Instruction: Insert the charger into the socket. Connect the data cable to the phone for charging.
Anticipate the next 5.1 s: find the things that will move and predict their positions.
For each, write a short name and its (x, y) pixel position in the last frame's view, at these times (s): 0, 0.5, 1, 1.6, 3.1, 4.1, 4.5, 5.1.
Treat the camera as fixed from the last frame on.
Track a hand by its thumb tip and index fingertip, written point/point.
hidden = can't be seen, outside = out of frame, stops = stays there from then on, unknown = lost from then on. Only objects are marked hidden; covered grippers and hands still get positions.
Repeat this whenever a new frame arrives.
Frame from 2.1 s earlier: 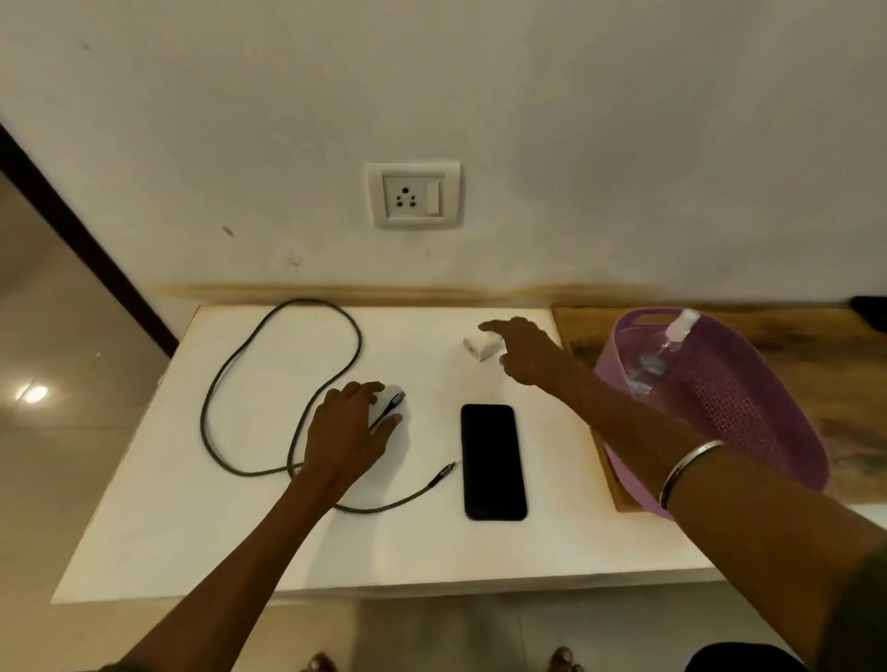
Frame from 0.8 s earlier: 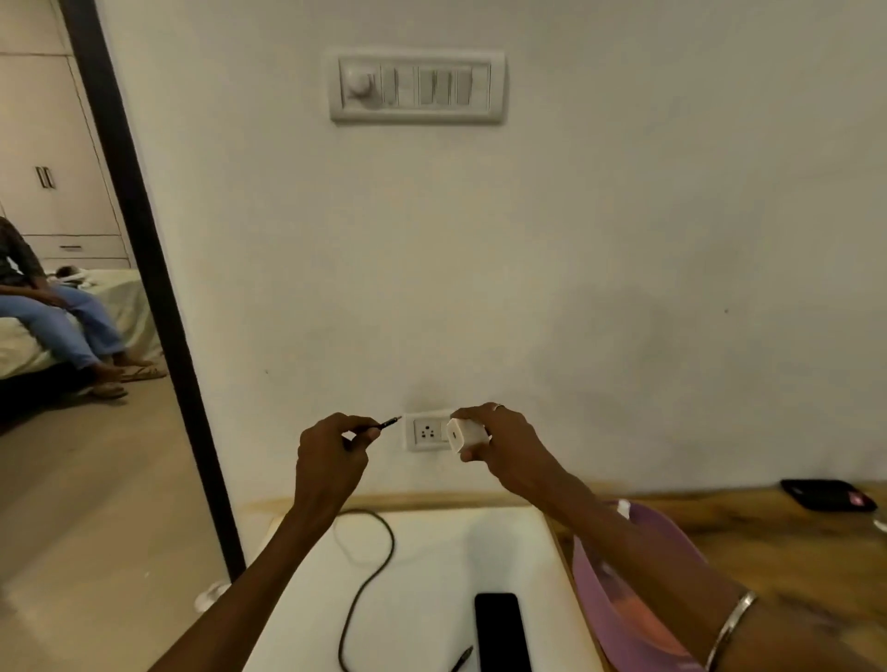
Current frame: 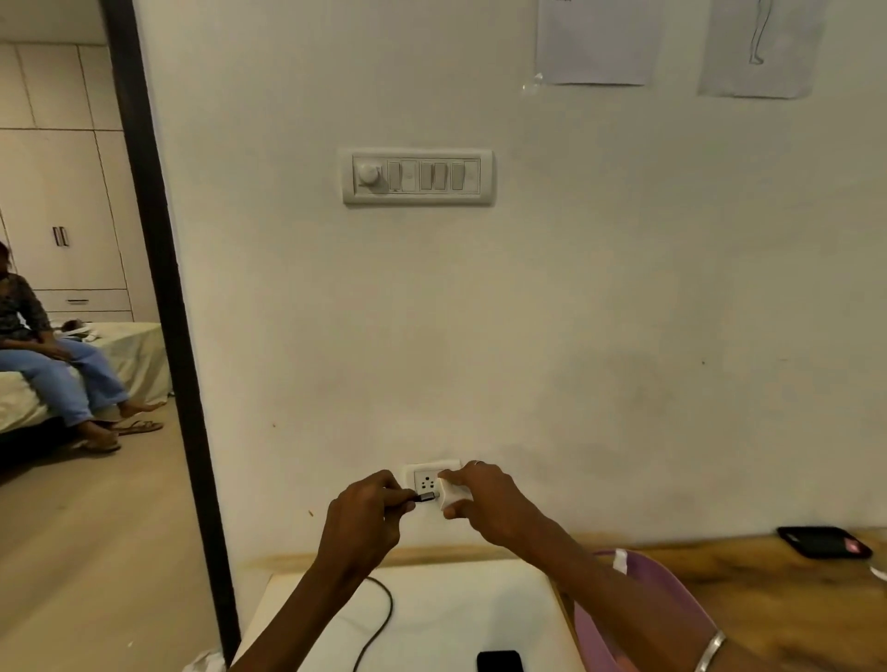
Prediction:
white charger adapter: (452, 493) (459, 498) (463, 496) (471, 502) (429, 492) stops
black data cable: (388, 615) (386, 624) (384, 635) (390, 631) (424, 577) (424, 614) (386, 611) (370, 634)
left hand: (408, 503)/(418, 496) (421, 492)/(431, 487) (434, 498)/(438, 494) (439, 505)/(445, 500) (429, 499)/(427, 509) (430, 494)/(429, 504) (434, 593)/(439, 587) unknown
right hand: (449, 505)/(443, 476) (455, 506)/(448, 480) (474, 505)/(455, 478) (485, 513)/(459, 481) (499, 539)/(484, 508) (492, 557)/(478, 531) (500, 622)/(493, 581) unknown

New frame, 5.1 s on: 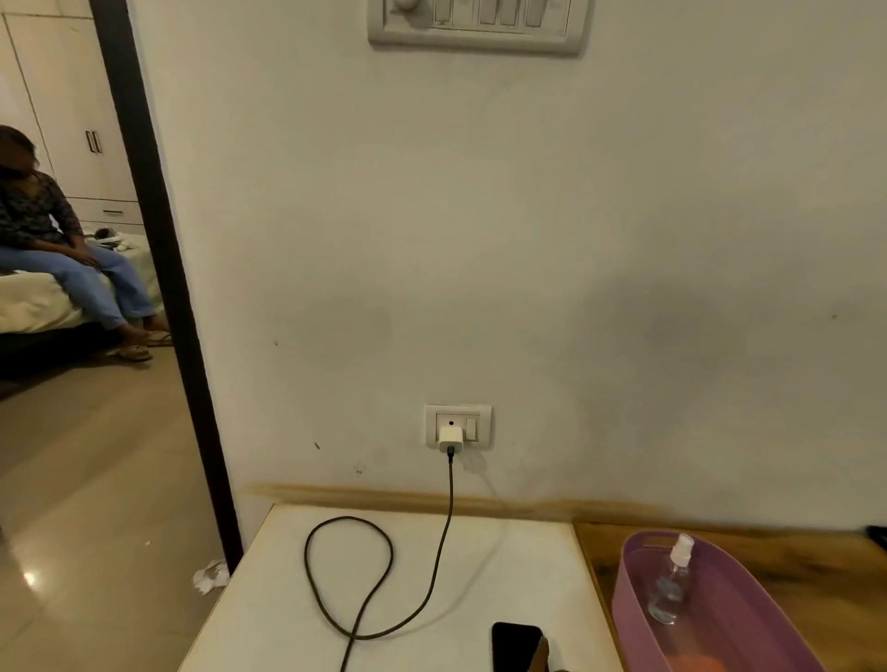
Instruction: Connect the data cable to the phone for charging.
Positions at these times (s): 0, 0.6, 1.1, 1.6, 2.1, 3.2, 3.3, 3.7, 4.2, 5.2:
black data cable: (374, 590) (374, 590) (355, 586) (327, 580) (290, 571) outside outside outside outside (317, 664)
black smartphone: (516, 647) hidden hidden hidden (559, 529) (569, 503) (568, 505) (570, 520) (573, 527) (591, 506)

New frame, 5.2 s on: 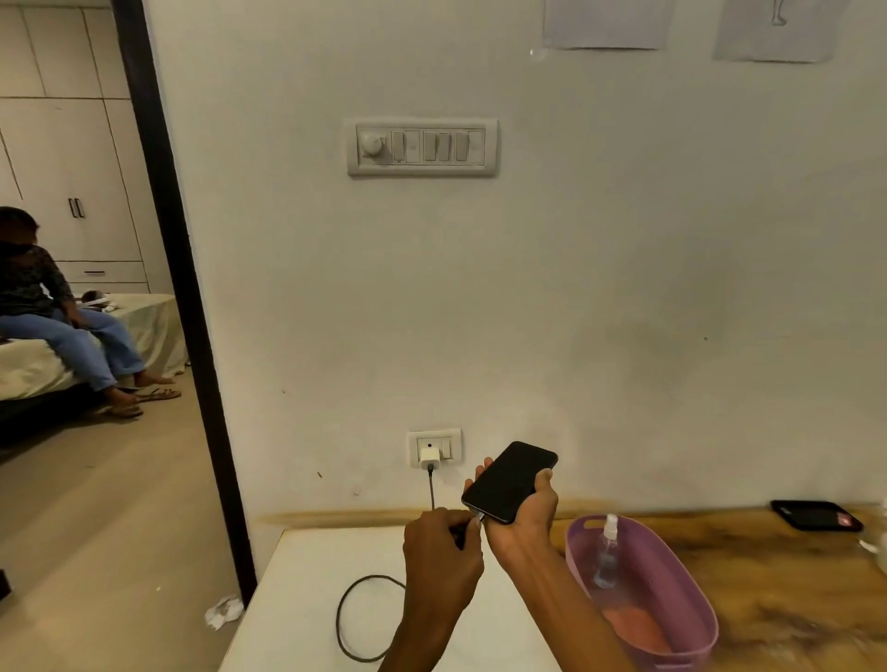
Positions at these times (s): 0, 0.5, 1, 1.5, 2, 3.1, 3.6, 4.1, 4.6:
black data cable: (345, 596) (357, 576) (402, 593) (402, 602) (402, 606) (399, 604) (423, 562) stops
black smartphone: (509, 481) (517, 484) (528, 529) (503, 582) (491, 620) (486, 635) stops
left hand: (477, 516)/(473, 511) (468, 577)/(475, 596) (406, 648)/(408, 659) outside/(406, 668) outside (390, 665)/(408, 658) (407, 556)/(407, 531) (413, 547)/(409, 522) (382, 643)/(385, 616)
right hand: (534, 467)/(501, 465) (542, 468)/(509, 467) (528, 500)/(507, 511) (482, 562)/(495, 565) (462, 627)/(504, 589) (475, 587)/(510, 569) (462, 496)/(457, 457) (457, 500)/(451, 455) (498, 601)/(511, 557)

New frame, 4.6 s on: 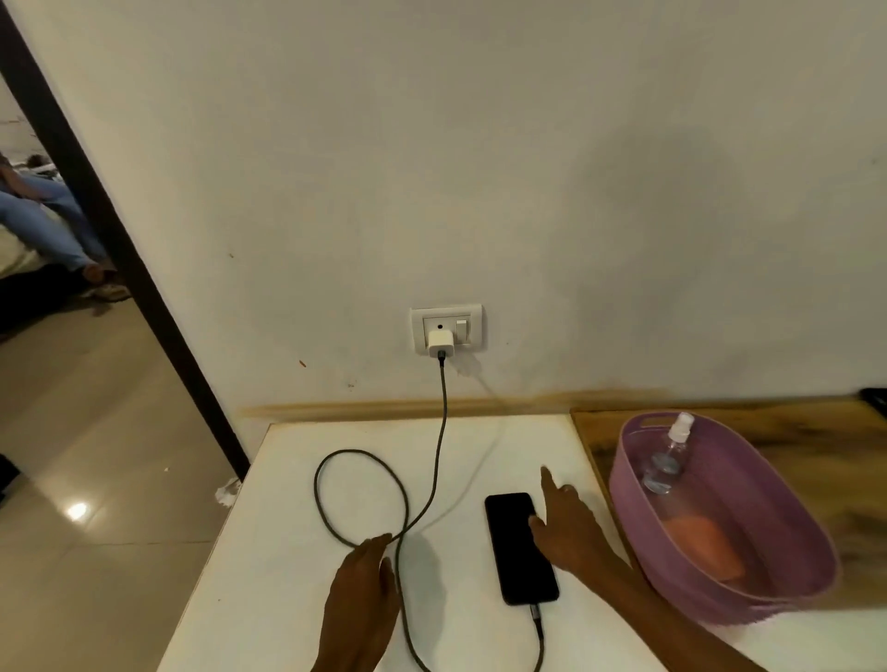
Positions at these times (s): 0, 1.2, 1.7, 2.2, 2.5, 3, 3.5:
black data cable: (405, 527) (405, 527) (408, 522) (420, 522) (405, 527) (420, 514) (414, 510)
black smartphone: (521, 547) (521, 547) (521, 547) (518, 545) (511, 537) (498, 480) (499, 479)
left hand: (385, 560)/(388, 529) (409, 596)/(405, 571) (398, 502)/(388, 499) (441, 485)/(440, 473) (443, 483)/(445, 474) (437, 476)/(446, 472) (428, 603)/(406, 501)
right hand: (528, 512)/(545, 461) (563, 616)/(553, 557) (534, 609)/(550, 555) (518, 600)/(547, 547) (489, 585)/(542, 528) (494, 525)/(536, 476) (493, 523)/(518, 484)

